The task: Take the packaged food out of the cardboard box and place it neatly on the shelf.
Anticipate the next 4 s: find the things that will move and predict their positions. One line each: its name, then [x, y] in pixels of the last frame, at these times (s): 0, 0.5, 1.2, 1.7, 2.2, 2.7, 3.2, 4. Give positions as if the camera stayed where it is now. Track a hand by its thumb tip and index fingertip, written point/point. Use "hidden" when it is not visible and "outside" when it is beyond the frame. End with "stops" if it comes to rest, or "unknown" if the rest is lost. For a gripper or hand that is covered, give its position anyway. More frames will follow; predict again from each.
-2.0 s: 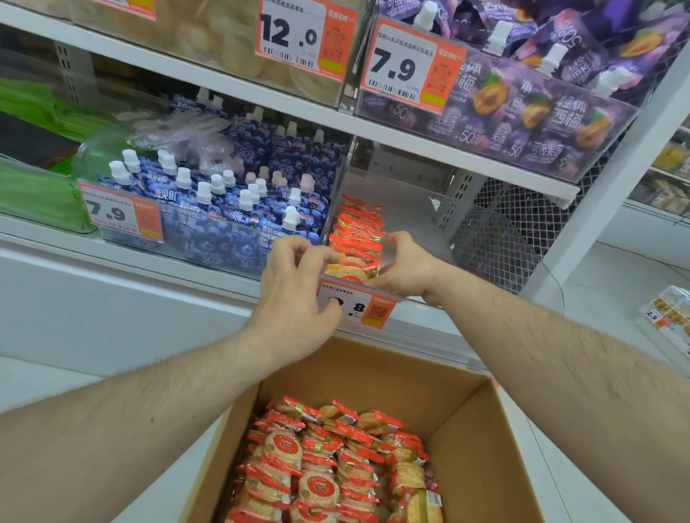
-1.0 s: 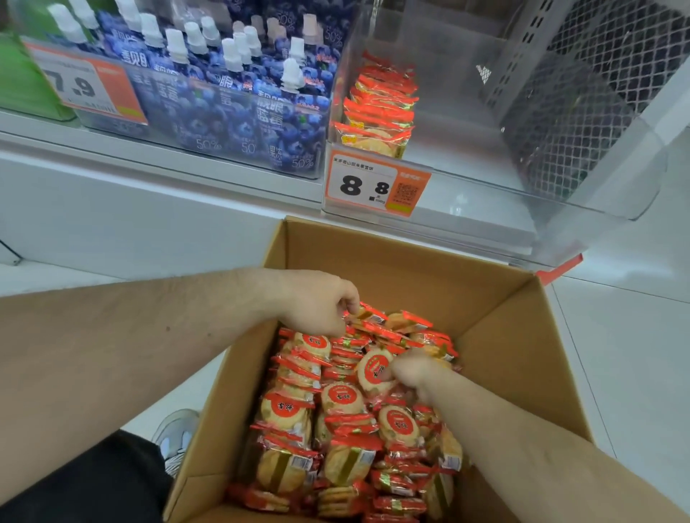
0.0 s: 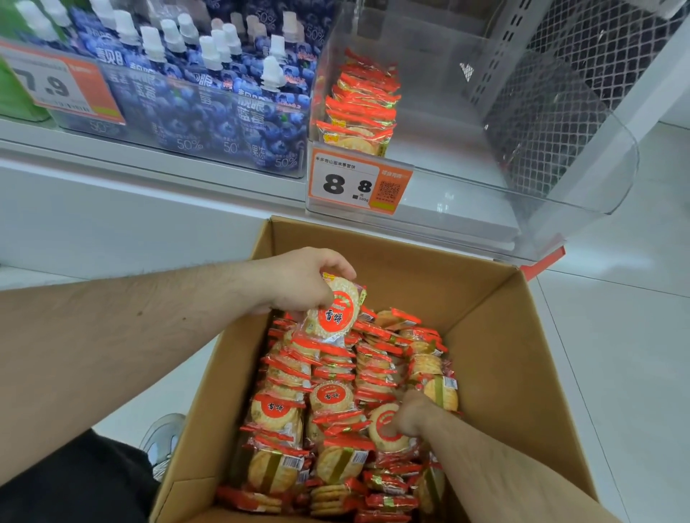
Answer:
red-trimmed rice cracker packet: [335, 311] [354, 296] [362, 231] [415, 86] [354, 129] hidden hidden hidden
red-trimmed rice cracker packet: [390, 428] [421, 302] [382, 248] [417, 112] [353, 144] [343, 140] [347, 148] [352, 151]
left hand: [331, 303]/[360, 276] [347, 291]/[370, 254] [373, 254]/[407, 156] [336, 174]/[316, 91] [329, 177]/[317, 99] [326, 183]/[324, 111] [329, 189]/[326, 114] [336, 189]/[333, 115]
right hand: [375, 434]/[400, 402] [424, 308]/[410, 294] [384, 257]/[389, 180] [427, 127]/[430, 74] [378, 145]/[379, 132] [345, 130]/[376, 129] [345, 149]/[366, 159] [345, 140]/[353, 158]

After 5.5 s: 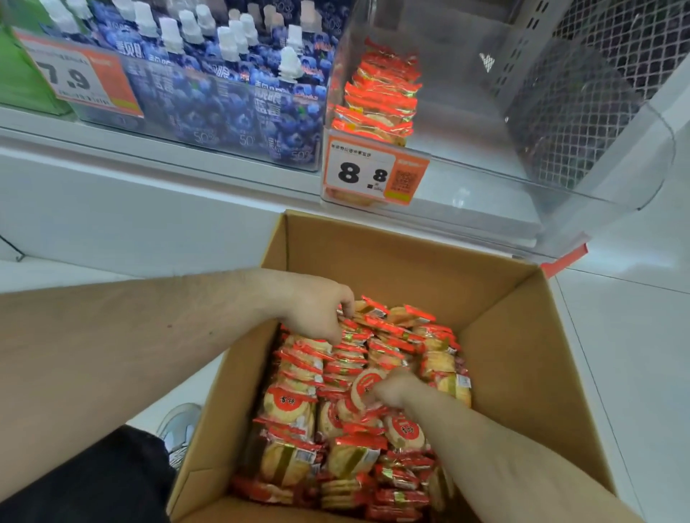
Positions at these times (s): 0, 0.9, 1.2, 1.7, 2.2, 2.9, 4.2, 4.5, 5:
red-trimmed rice cracker packet: [343, 319] [337, 312] [340, 297] [400, 250] [518, 46] hidden hidden hidden hidden
red-trimmed rice cracker packet: [369, 390] [353, 419] [387, 369] [440, 261] [512, 82] [433, 103] [429, 91] stops
red-trimmed rice cracker packet: [404, 430] [404, 430] [404, 430] [404, 430] [404, 430] [404, 430] [404, 430] [395, 400] [383, 360]
left hand: [320, 348]/[320, 336] [335, 306]/[361, 277] [328, 291]/[366, 263] [399, 246]/[423, 200] [363, 61]/outside [339, 68]/[357, 26] [385, 276]/[398, 274] unknown
right hand: [359, 401]/[378, 393] [348, 406]/[365, 395] [381, 370]/[391, 359] [447, 265]/[439, 244] [512, 78]/[518, 70] [429, 101]/[444, 106] [446, 234]/[445, 236] unknown

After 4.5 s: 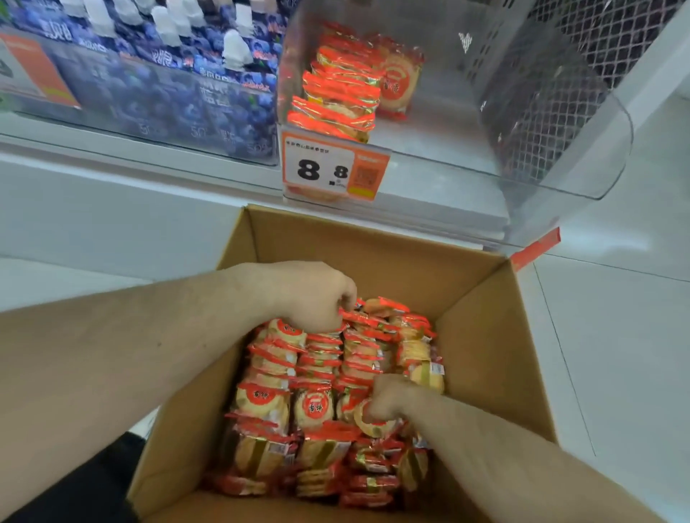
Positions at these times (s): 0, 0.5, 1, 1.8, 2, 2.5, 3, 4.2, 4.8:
red-trimmed rice cracker packet: hidden [330, 313] [299, 322] [320, 257] [355, 270] [365, 256] [457, 97] hidden hidden
red-trimmed rice cracker packet: [368, 393] [357, 353] [376, 335] [423, 288] [430, 266] [388, 261] [454, 129] [397, 90] [399, 89]

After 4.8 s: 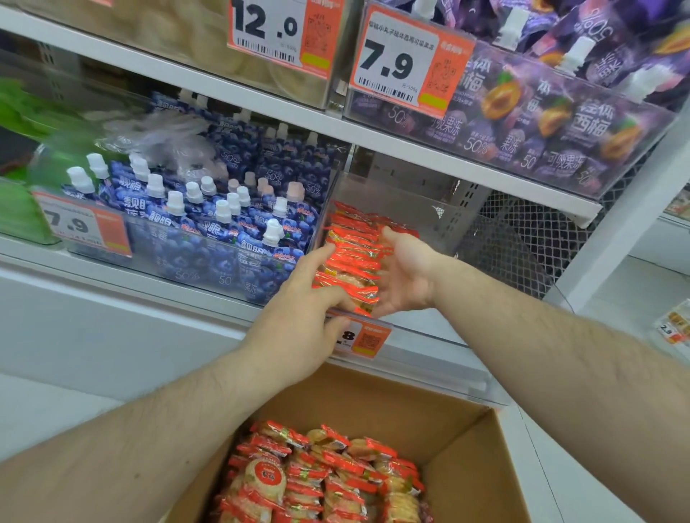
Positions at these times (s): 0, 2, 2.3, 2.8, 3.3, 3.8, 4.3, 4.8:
red-trimmed rice cracker packet: hidden [302, 430] [291, 435] [329, 415] [371, 418] [380, 381] [459, 269] hidden
red-trimmed rice cracker packet: hidden hidden outside [386, 465] [411, 414] [396, 405] [461, 289] [395, 273]
left hand: [350, 318]/[355, 312] [305, 427]/[319, 399] [276, 456]/[312, 404] [310, 444]/[355, 389] [384, 466]/[394, 402] [398, 416]/[413, 320] [357, 340]/[373, 285] [339, 338]/[364, 307]
right hand: [378, 230]/[352, 267] [326, 485]/[323, 456] outside [403, 494]/[410, 490] [407, 472]/[409, 461] [404, 412]/[432, 355] [460, 297]/[470, 279] [394, 271]/[413, 276]

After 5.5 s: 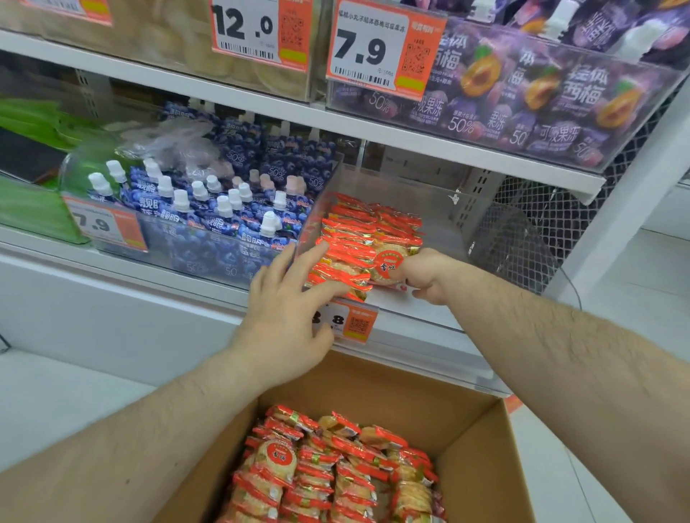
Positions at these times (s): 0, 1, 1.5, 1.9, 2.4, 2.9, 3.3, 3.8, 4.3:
red-trimmed rice cracker packet: hidden [312, 433] [312, 411] [308, 408] [318, 397] [352, 400] [368, 391] [451, 304] hidden
red-trimmed rice cracker packet: [382, 438] [382, 438] [382, 438] [373, 439] [397, 415] [397, 395] [386, 406] [449, 327] [395, 273]
left hand: [328, 325]/[348, 289] [312, 434]/[323, 416] [316, 411]/[322, 375] [299, 426]/[328, 369] [300, 410]/[338, 353] [359, 426]/[367, 316] [385, 418]/[394, 325] [355, 342]/[372, 276] [313, 341]/[359, 291]
right hand: [388, 277]/[397, 266] [329, 479]/[336, 448] [322, 503]/[316, 472] [369, 458]/[381, 440] [405, 432]/[422, 390] [406, 408]/[405, 392] [389, 417]/[408, 392] [448, 340]/[464, 301] [390, 273]/[410, 255]

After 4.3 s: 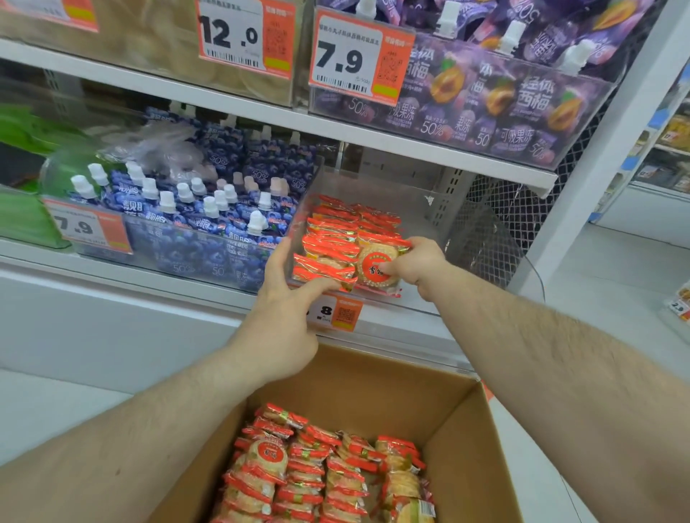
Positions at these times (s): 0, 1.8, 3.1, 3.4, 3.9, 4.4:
red-trimmed rice cracker packet: hidden [314, 434] [295, 409] [314, 403] [346, 384] [378, 363]
red-trimmed rice cracker packet: hidden [353, 436] [359, 452] [384, 409] [373, 395] [370, 396]
left hand: [304, 331]/[346, 282] [307, 434]/[315, 417] [288, 412]/[307, 375] [300, 414]/[325, 368] [365, 413]/[366, 351] [362, 390]/[391, 304]
right hand: [374, 267]/[392, 251] [350, 452]/[352, 456] [340, 447]/[364, 465] [371, 428]/[397, 423] [340, 439]/[387, 409] [372, 404]/[381, 328]

